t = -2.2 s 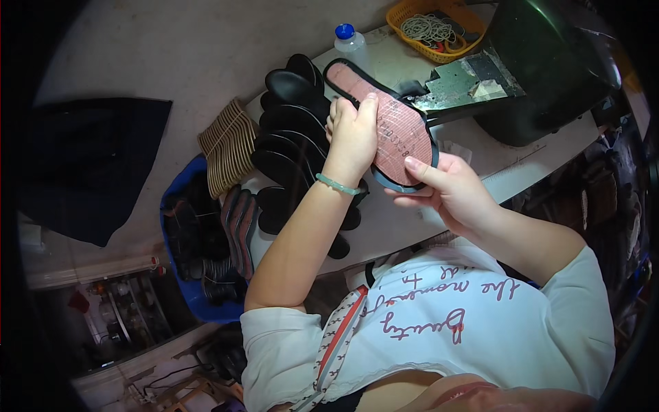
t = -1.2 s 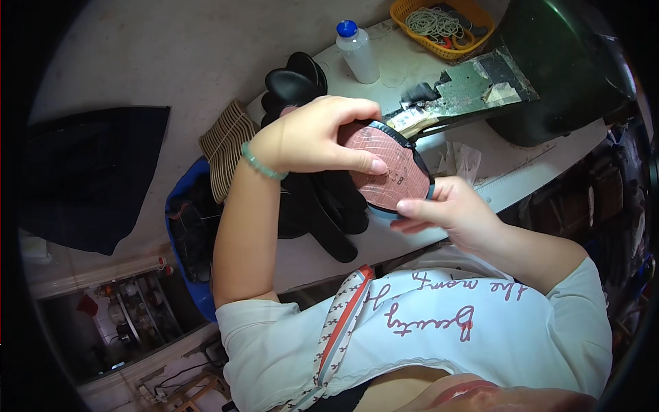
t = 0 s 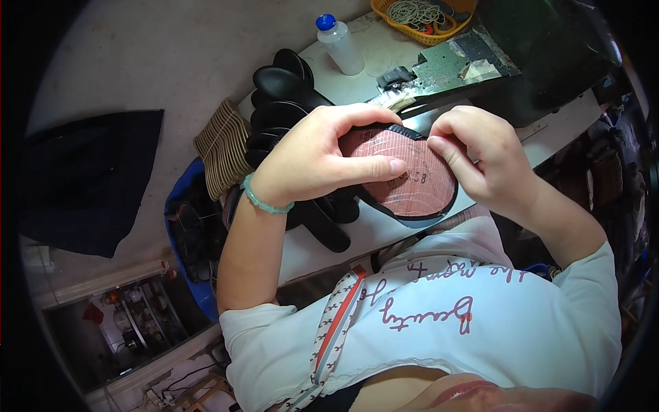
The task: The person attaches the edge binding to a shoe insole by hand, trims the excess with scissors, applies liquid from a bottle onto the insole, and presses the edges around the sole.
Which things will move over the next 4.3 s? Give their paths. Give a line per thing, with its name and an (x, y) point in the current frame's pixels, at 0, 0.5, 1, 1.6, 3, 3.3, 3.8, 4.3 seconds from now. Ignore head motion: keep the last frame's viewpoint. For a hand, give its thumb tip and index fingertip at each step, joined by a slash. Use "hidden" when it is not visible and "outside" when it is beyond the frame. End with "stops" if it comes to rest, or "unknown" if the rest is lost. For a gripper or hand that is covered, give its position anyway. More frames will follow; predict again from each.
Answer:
pink and black shoe insole: (391, 169) (385, 188) (392, 202) (395, 240) (419, 206) (423, 206) (420, 197) (428, 194)
left hand: (399, 174)/(397, 136) (402, 194)/(397, 152) (406, 215)/(396, 172) (403, 253)/(406, 209) (411, 233)/(406, 203) (417, 235)/(410, 205) (422, 229)/(407, 201) (425, 231)/(417, 199)
right hand: (434, 141)/(444, 134) (439, 171)/(439, 165) (449, 182)/(444, 172) (462, 212)/(456, 202) (425, 225)/(421, 211) (427, 223)/(427, 214) (435, 220)/(436, 204) (435, 218)/(436, 210)

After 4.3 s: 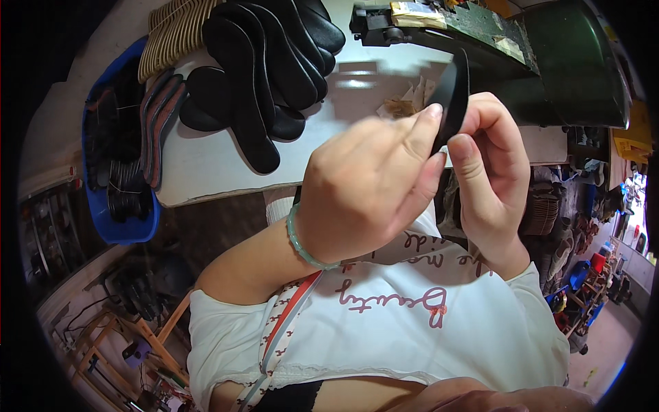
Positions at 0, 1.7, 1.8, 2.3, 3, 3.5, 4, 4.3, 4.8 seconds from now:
pink and black shoe insole: (450, 108) (418, 104) (418, 102) (412, 99) (420, 89) (400, 86) (402, 77) (420, 95) (387, 70)
left hand: (421, 156)/(436, 107) (444, 195)/(392, 50) (445, 194)/(392, 51) (437, 189)/(378, 30) (446, 185)/(382, 29) (445, 161)/(337, 1) (429, 136)/(356, 17) (444, 169)/(388, 33) (385, 113)/(362, 44)
right hand: (449, 138)/(452, 131) (444, 164)/(458, 132) (447, 163)/(460, 128) (436, 164)/(450, 138) (455, 157)/(531, 110) (453, 152)/(460, 111) (439, 129)/(446, 94) (433, 132)/(442, 111) (467, 125)/(463, 98)

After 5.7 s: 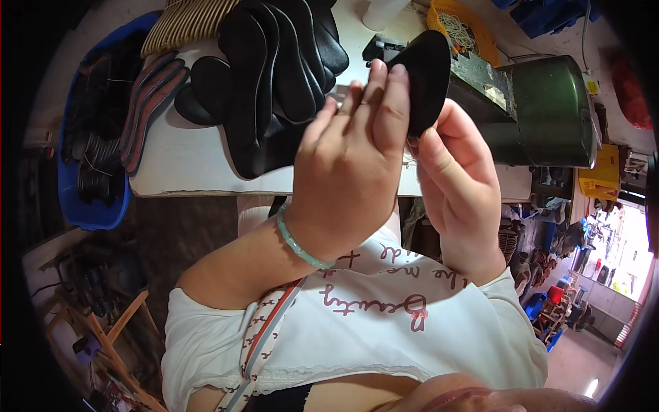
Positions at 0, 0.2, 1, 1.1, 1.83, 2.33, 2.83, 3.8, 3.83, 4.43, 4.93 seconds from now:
pink and black shoe insole: (417, 95) (400, 87) (396, 251) (396, 256) (389, 266) (384, 269) (376, 287) stops
left hand: (390, 132)/(393, 70) (385, 124)/(380, 82) (391, 226)/(411, 208) (390, 235)/(406, 216) (391, 230)/(392, 227) (384, 241)/(386, 236) (390, 247)/(385, 250) (383, 257)/(389, 250) (382, 258)/(387, 252) (386, 248)/(387, 246) (385, 247)/(384, 247)
right hand: (426, 138)/(420, 127) (436, 133)/(444, 112) (434, 204)/(441, 186) (430, 208)/(437, 197) (419, 225)/(420, 227) (414, 227)/(411, 232) (422, 261)/(417, 240) (415, 253)/(418, 245) (413, 251)/(417, 245) (425, 259)/(413, 243) (413, 246)/(416, 241)

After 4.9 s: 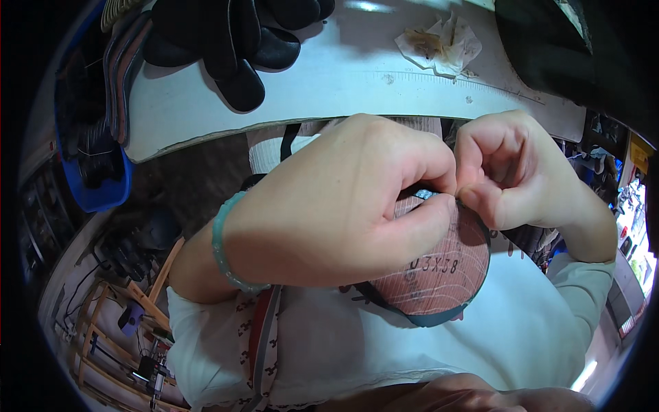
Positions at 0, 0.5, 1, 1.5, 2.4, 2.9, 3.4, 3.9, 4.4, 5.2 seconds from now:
pink and black shoe insole: (417, 263) (420, 262) (425, 229) (418, 194) (419, 276) (427, 285) (428, 294) (409, 239) (407, 194) (401, 203)
left hand: (429, 209)/(428, 205) (440, 211)/(435, 210) (436, 184)/(438, 176) (434, 148)/(429, 131) (447, 214)/(448, 212) (452, 219)/(450, 218) (453, 228)/(449, 224) (452, 191)/(443, 183) (432, 141)/(435, 139) (405, 184)/(411, 164)
right hand: (469, 206)/(473, 198) (471, 216)/(481, 196) (475, 197)/(478, 179) (472, 154)/(478, 137) (491, 228)/(500, 215) (493, 229)/(502, 212) (499, 230)/(501, 223) (481, 200)/(489, 181) (459, 148)/(459, 122) (441, 202)/(441, 177)

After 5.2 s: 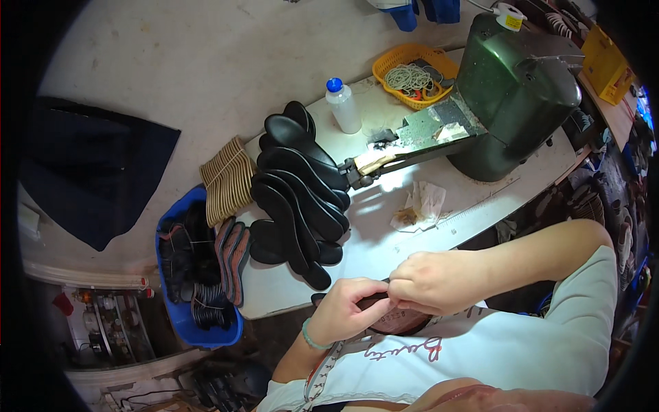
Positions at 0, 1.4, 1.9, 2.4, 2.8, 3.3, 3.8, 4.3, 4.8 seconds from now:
pink and black shoe insole: (389, 314) (342, 293) (336, 290) (329, 292) (335, 300) (340, 291) (378, 306) (399, 304) (410, 302)
scissors with orange and yellow handles: (424, 91) (424, 91) (424, 91) (423, 83) (413, 62) (324, 134) (440, 280) (468, 265) (467, 258)
left hand: (390, 305)/(394, 295) (336, 289)/(339, 279) (334, 286)/(336, 276) (329, 285)/(331, 276) (334, 291)/(338, 283) (329, 277)/(335, 270) (372, 292)/(376, 278) (389, 276)/(394, 281) (401, 274)/(408, 281)
right hand: (408, 307)/(404, 296) (422, 90)/(432, 90) (436, 81)/(443, 82) (435, 81)/(445, 77) (417, 52)/(424, 41) (381, 97)/(387, 71) (487, 295)/(474, 244) (513, 288)/(494, 235) (520, 280)/(493, 227)

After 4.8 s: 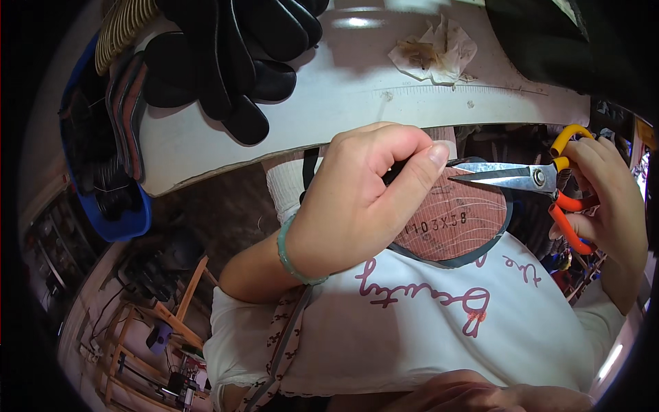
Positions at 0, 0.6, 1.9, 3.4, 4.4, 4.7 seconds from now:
pink and black shoe insole: (438, 214) (439, 222) (437, 243) (430, 260) (430, 271) (431, 274)
scissors with orange and yellow handles: (540, 178) (550, 190) (552, 201) (529, 209) (505, 138) (512, 142)
left hand: (437, 156)/(435, 169) (452, 165)/(447, 180) (456, 181)/(453, 197) (431, 230)/(452, 220) (446, 232)/(446, 234) (445, 233)/(444, 232)
right hand: (560, 234)/(568, 151) (570, 239)/(573, 167) (571, 270)/(582, 169) (545, 256)/(540, 200) (477, 233)/(483, 169) (481, 251)/(487, 185)

